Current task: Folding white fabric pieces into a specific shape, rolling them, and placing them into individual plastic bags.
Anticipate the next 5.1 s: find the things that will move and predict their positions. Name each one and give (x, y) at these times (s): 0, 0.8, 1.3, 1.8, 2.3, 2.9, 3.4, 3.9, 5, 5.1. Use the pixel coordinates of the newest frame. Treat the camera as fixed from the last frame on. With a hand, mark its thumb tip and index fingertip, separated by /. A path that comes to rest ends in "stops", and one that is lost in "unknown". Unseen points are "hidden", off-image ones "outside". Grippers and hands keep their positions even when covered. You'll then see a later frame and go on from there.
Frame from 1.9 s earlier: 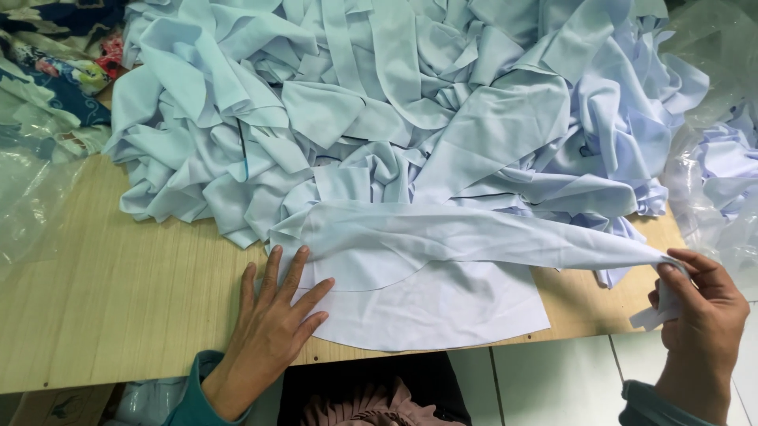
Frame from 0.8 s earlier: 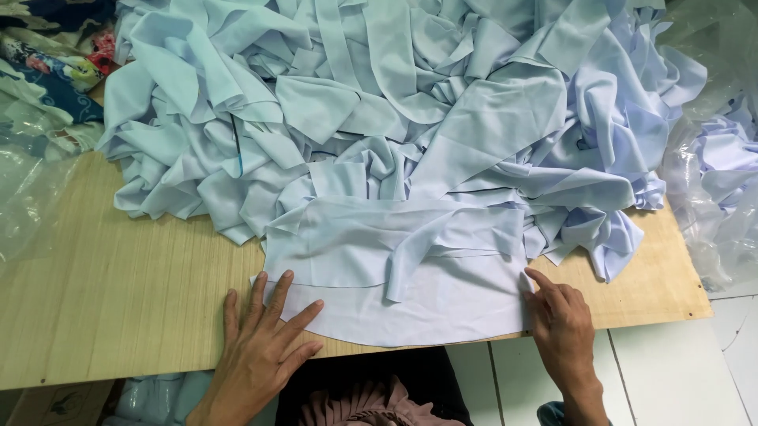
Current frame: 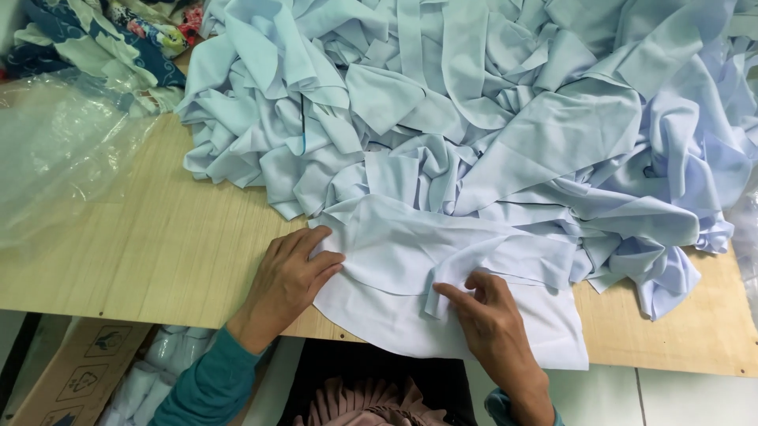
white fabric piece: (444, 282) (446, 281) (454, 286) (461, 282) (447, 279) (448, 295) (450, 287) (450, 282) (458, 283) (459, 284)
left hand: (337, 266)/(336, 259) (447, 332)/(444, 297) (429, 283)/(437, 269) (405, 229)/(417, 220) (398, 345)/(404, 306) (362, 335)/(384, 333) (354, 320)/(372, 313) (353, 310)/(359, 291) (402, 258)/(397, 239) (401, 255)/(396, 240)
right hand: (461, 303)/(443, 285) (548, 282)/(543, 261) (566, 279)/(560, 261) (576, 262)/(569, 242) (513, 351)/(528, 322) (556, 358)/(540, 347) (573, 335)/(568, 326) (575, 309)/(575, 298) (546, 263)/(547, 251) (545, 264)/(539, 238)

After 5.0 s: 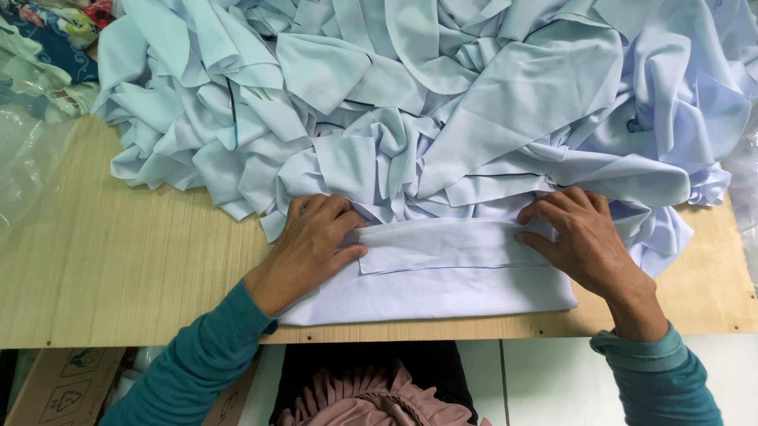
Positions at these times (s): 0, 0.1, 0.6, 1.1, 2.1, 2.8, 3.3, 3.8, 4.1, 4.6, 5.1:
white fabric piece: (429, 270) (430, 271) (428, 280) (433, 287) (420, 291) (418, 289) (414, 291) (412, 293) (413, 294) (404, 295) (401, 294)
left hand: (365, 250)/(357, 229) (363, 246)/(355, 231) (359, 245)/(353, 244) (345, 258)/(351, 275) (272, 298)/(302, 308) (361, 296)/(381, 287) (508, 289)/(528, 283) (511, 298)/(536, 283) (515, 299)/(541, 275) (520, 276)/(531, 245) (505, 275)/(525, 246)
right hand: (524, 238)/(525, 225) (522, 239)/(515, 211) (548, 248)/(542, 247) (552, 277)/(539, 271) (566, 283)/(552, 272) (567, 293)/(547, 269) (576, 282)/(570, 257) (551, 281)/(566, 274) (546, 291)/(577, 247) (513, 304)/(551, 259) (516, 302)/(553, 270)

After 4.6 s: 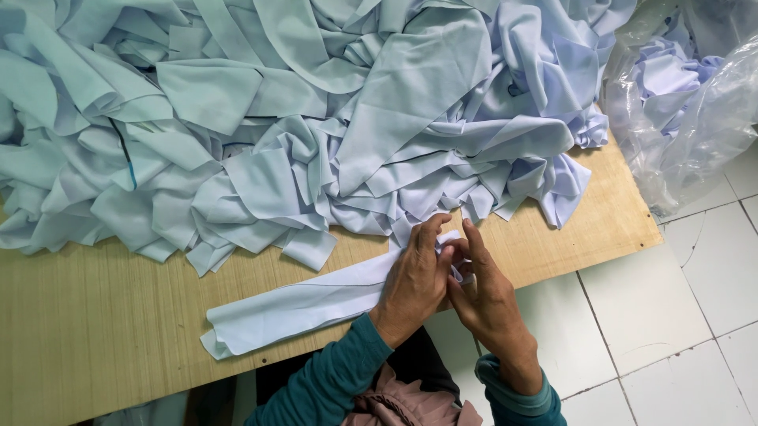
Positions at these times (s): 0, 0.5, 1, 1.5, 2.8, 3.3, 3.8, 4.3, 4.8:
white fabric piece: (346, 293) (345, 293) (342, 293) (336, 296) (330, 298) (330, 298) (374, 289) (327, 307) (319, 311)
left hand: (447, 248)/(449, 217) (437, 250)/(445, 219) (437, 239)/(444, 222) (428, 240)/(442, 222) (417, 266)/(418, 244) (395, 266)/(405, 238) (361, 281)/(374, 262) (381, 292)/(399, 271) (384, 290)/(394, 282)
right hand: (449, 275)/(468, 226) (453, 273)/(478, 235) (454, 280)/(468, 240) (450, 288)/(467, 268) (446, 297)/(460, 266) (426, 275)/(453, 231) (434, 275)/(461, 227) (433, 279)/(431, 247) (422, 293)/(431, 255)

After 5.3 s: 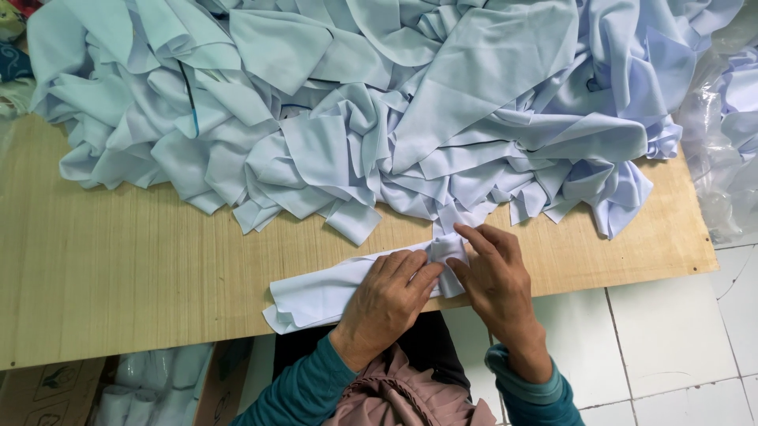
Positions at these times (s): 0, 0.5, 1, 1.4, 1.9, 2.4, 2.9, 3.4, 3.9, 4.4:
white fabric piece: (355, 284) (357, 282) (358, 283) (356, 280) (404, 272) (416, 270) (415, 266) (415, 262) (412, 260) (402, 266)
left hand: (434, 279)/(438, 265) (452, 296)/(436, 269) (442, 285)/(438, 266) (439, 285)/(438, 259) (390, 266)/(399, 248) (390, 276)/(418, 252) (398, 271)/(409, 266) (403, 275)/(412, 255) (399, 277)/(406, 257) (365, 266)/(374, 239)
right hand: (452, 263)/(461, 227) (438, 247)/(445, 241) (441, 241)/(448, 233) (447, 271)/(466, 259) (460, 258)/(471, 251) (449, 266)/(460, 255) (432, 271)/(434, 259) (417, 285)/(419, 261) (420, 268)/(439, 255) (418, 223)/(425, 202)

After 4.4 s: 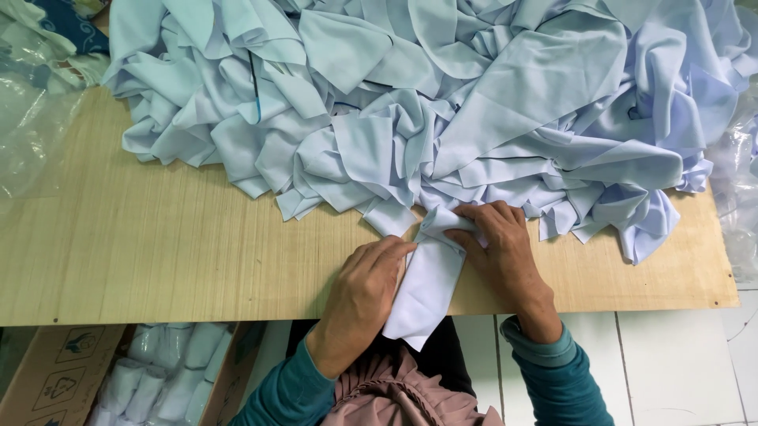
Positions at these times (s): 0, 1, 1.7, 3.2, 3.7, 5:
left hand: (397, 266)/(410, 241) (419, 273)/(428, 254) (432, 246)/(439, 226) (428, 269)/(423, 263) (429, 263)/(451, 243) (428, 308)/(439, 272)
right hand: (449, 231)/(458, 212) (457, 252)/(442, 244) (460, 256)/(449, 239) (469, 277)/(442, 264) (454, 264)/(447, 232) (420, 339)/(444, 275)

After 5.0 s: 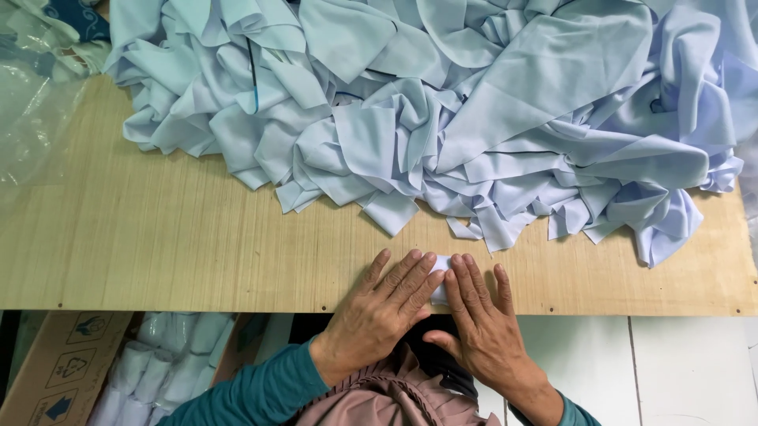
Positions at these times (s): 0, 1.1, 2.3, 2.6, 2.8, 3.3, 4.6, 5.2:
white fabric piece: (442, 272) (431, 236) hidden hidden hidden hidden (436, 241) (390, 208)
small clear plastic bag: hidden hidden hidden hidden outside (135, 235) (252, 262) (243, 266)
left hand: (430, 306)/(442, 270) (439, 325)/(431, 240) (3, 204)/outside outside outside outside (331, 244)/(322, 237) (318, 247)/(312, 244)
right hand: (420, 337)/(447, 273) (426, 332)/(434, 256) (129, 158)/(101, 140) (39, 129)/(25, 112) (35, 128)/(17, 113) (216, 240)/(234, 238) (440, 255)/(436, 224) (395, 217)/(387, 190)

